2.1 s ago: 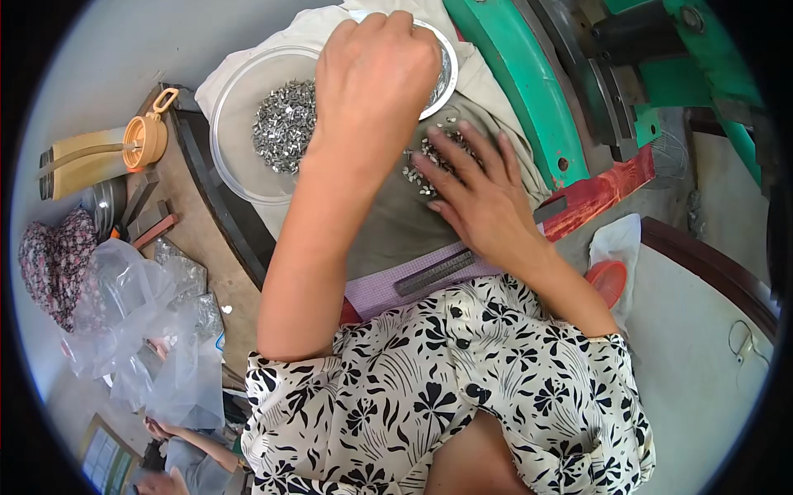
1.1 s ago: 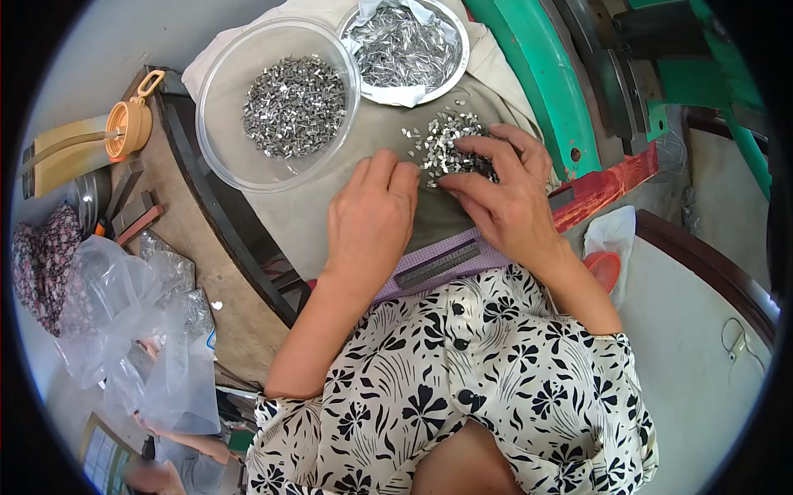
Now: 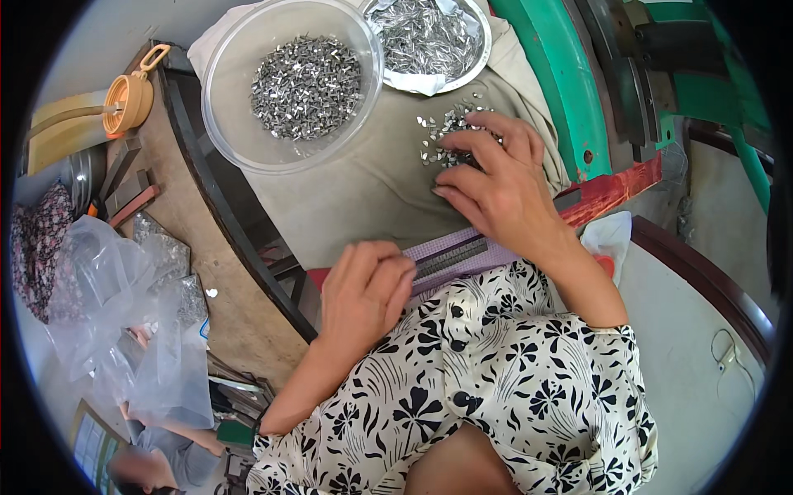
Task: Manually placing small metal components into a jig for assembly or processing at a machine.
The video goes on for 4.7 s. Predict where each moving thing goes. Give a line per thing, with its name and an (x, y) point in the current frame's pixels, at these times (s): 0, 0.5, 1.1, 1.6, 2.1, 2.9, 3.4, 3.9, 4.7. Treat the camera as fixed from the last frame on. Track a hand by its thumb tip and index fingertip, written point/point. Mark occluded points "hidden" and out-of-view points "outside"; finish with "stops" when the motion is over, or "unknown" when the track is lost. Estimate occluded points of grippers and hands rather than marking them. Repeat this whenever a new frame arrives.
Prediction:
dark slotted metal jig bar: (446, 259) (429, 266) (459, 239) (455, 240) (456, 242) (460, 239) stops
left hand: (401, 274)/(399, 264) (406, 287)/(404, 274) (437, 260)/(435, 239) (431, 257)/(434, 244) (434, 262)/(434, 240) (431, 255)/(428, 246) (414, 225)/(413, 214) (420, 172)/(418, 161) (388, 201)/(382, 192)
right hand: (451, 192)/(455, 181) (441, 261)/(439, 255) (476, 195)/(476, 185) (457, 183)/(461, 174) (468, 215)/(468, 204) (459, 205)/(463, 198) (455, 178)/(453, 166) (462, 196)/(467, 191) (465, 187)/(457, 175)

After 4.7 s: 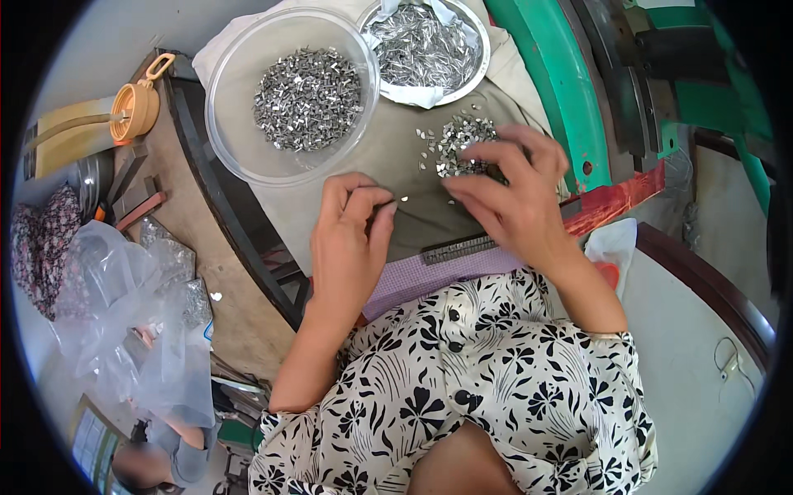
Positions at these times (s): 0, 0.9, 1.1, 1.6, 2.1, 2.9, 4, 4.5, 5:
dark slotted metal jig bar: (462, 249) (462, 249) (462, 249) (462, 249) (470, 243) (461, 247) (456, 258) stops
left hand: (388, 211)/(381, 202) (404, 213)/(399, 203) (398, 214)/(401, 201) (411, 237)/(408, 228) (454, 258)/(457, 248) (448, 263)/(445, 243) (437, 271)/(436, 259) (430, 212)/(432, 200) (437, 187)/(433, 181)
right hand: (463, 198)/(455, 186) (480, 248)/(479, 239) (473, 215)/(464, 207) (475, 234)/(480, 227) (485, 251)/(489, 245) (479, 257)/(476, 254) (473, 230)/(468, 226) (464, 209)/(464, 201) (474, 258)/(473, 250)

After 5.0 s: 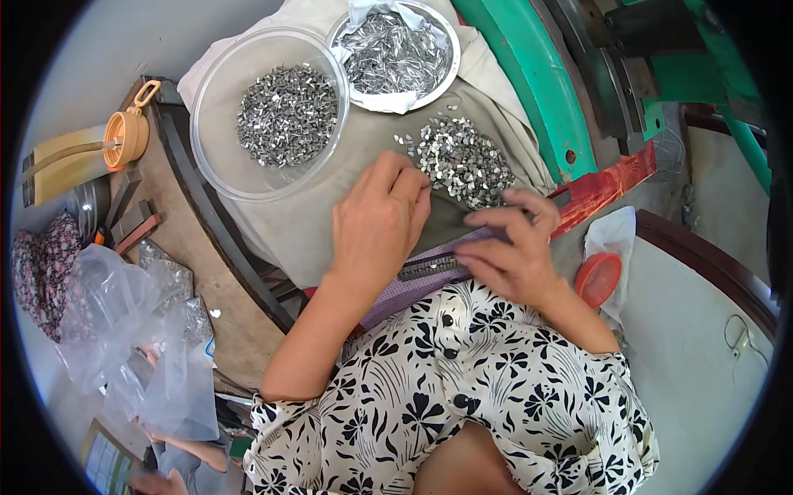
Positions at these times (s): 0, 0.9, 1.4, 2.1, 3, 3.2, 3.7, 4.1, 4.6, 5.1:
dark slotted metal jig bar: (439, 264) (439, 264) (439, 264) (439, 264) (439, 264) (453, 260) (459, 260) (456, 262) (449, 259) (438, 260)
left hand: (421, 192)/(416, 186) (396, 228)/(404, 215) (402, 221)/(396, 213) (397, 225)/(394, 219) (408, 257)/(405, 248) (444, 270)/(444, 259) (448, 274)/(448, 260) (440, 273)/(440, 261) (438, 277)/(437, 256) (440, 276)/(441, 264)
right hand: (465, 259)/(463, 251) (439, 189)/(437, 182) (448, 218)/(451, 210) (479, 265)/(479, 258) (451, 215)/(447, 212) (450, 206)/(445, 202) (482, 269)/(482, 258) (476, 269)/(474, 263) (467, 205)/(469, 198) (462, 214)/(468, 208)

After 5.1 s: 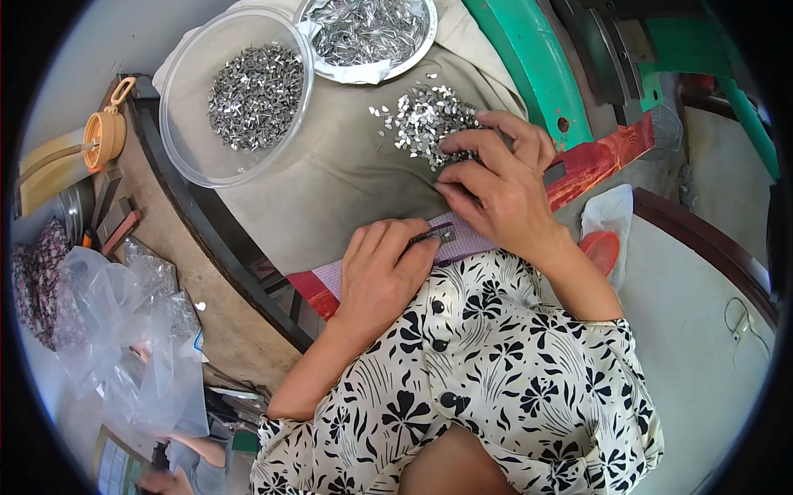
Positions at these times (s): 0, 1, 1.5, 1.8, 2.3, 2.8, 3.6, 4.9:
dark slotted metal jig bar: (424, 239) (440, 234) (438, 233) (429, 237) (414, 242) (409, 246) (411, 210) (411, 213)
left hand: (427, 255)/(428, 243) (432, 248)/(431, 237) (426, 249)/(428, 241) (417, 255)/(411, 234) (398, 263)/(399, 245) (399, 265)/(391, 249) (376, 238)/(369, 213) (395, 199)/(393, 184)
right hand: (447, 189)/(454, 182) (465, 238)/(468, 232) (465, 247)/(459, 240) (461, 245)/(457, 240) (448, 249)/(437, 246) (432, 252)/(433, 247) (467, 209)/(460, 185) (354, 54)/(355, 44)

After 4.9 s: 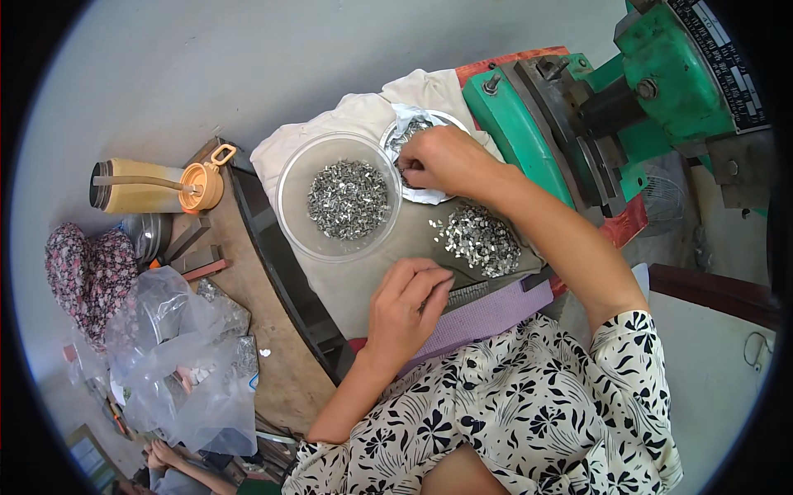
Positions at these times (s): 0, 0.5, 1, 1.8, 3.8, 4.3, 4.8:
dark slotted metal jig bar: (458, 296) (458, 296) (458, 296) (458, 296) (425, 313) stops
left hand: (443, 286)/(443, 275) (443, 167)/(436, 139) (437, 150)/(433, 144) (425, 149)/(424, 142) (414, 324)/(406, 310) stops
right hand: (415, 175)/(415, 166) (443, 144)/(437, 146) (450, 138)/(436, 144) (436, 140)/(428, 145) (416, 306)/(419, 296) stops

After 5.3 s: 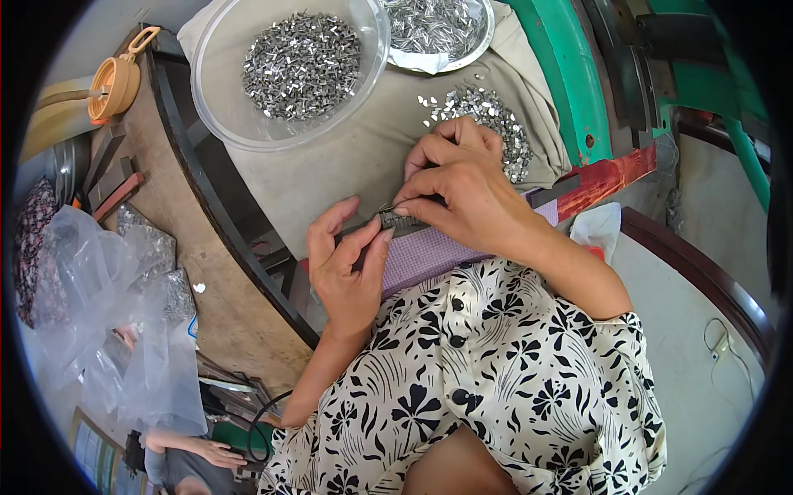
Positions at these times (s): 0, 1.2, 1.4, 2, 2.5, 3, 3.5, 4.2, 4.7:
dark slotted metal jig bar: (401, 222) (410, 216) (412, 215) (411, 215) (419, 214) (421, 212) (434, 208) stops
right hand: (408, 211)/(409, 201) (418, 208)/(427, 193) (419, 212)/(427, 199) (413, 211)/(421, 195) (441, 201)/(440, 193) (445, 200)/(441, 190) (430, 143)/(433, 130) (468, 184)/(467, 175) (448, 199)/(450, 188)

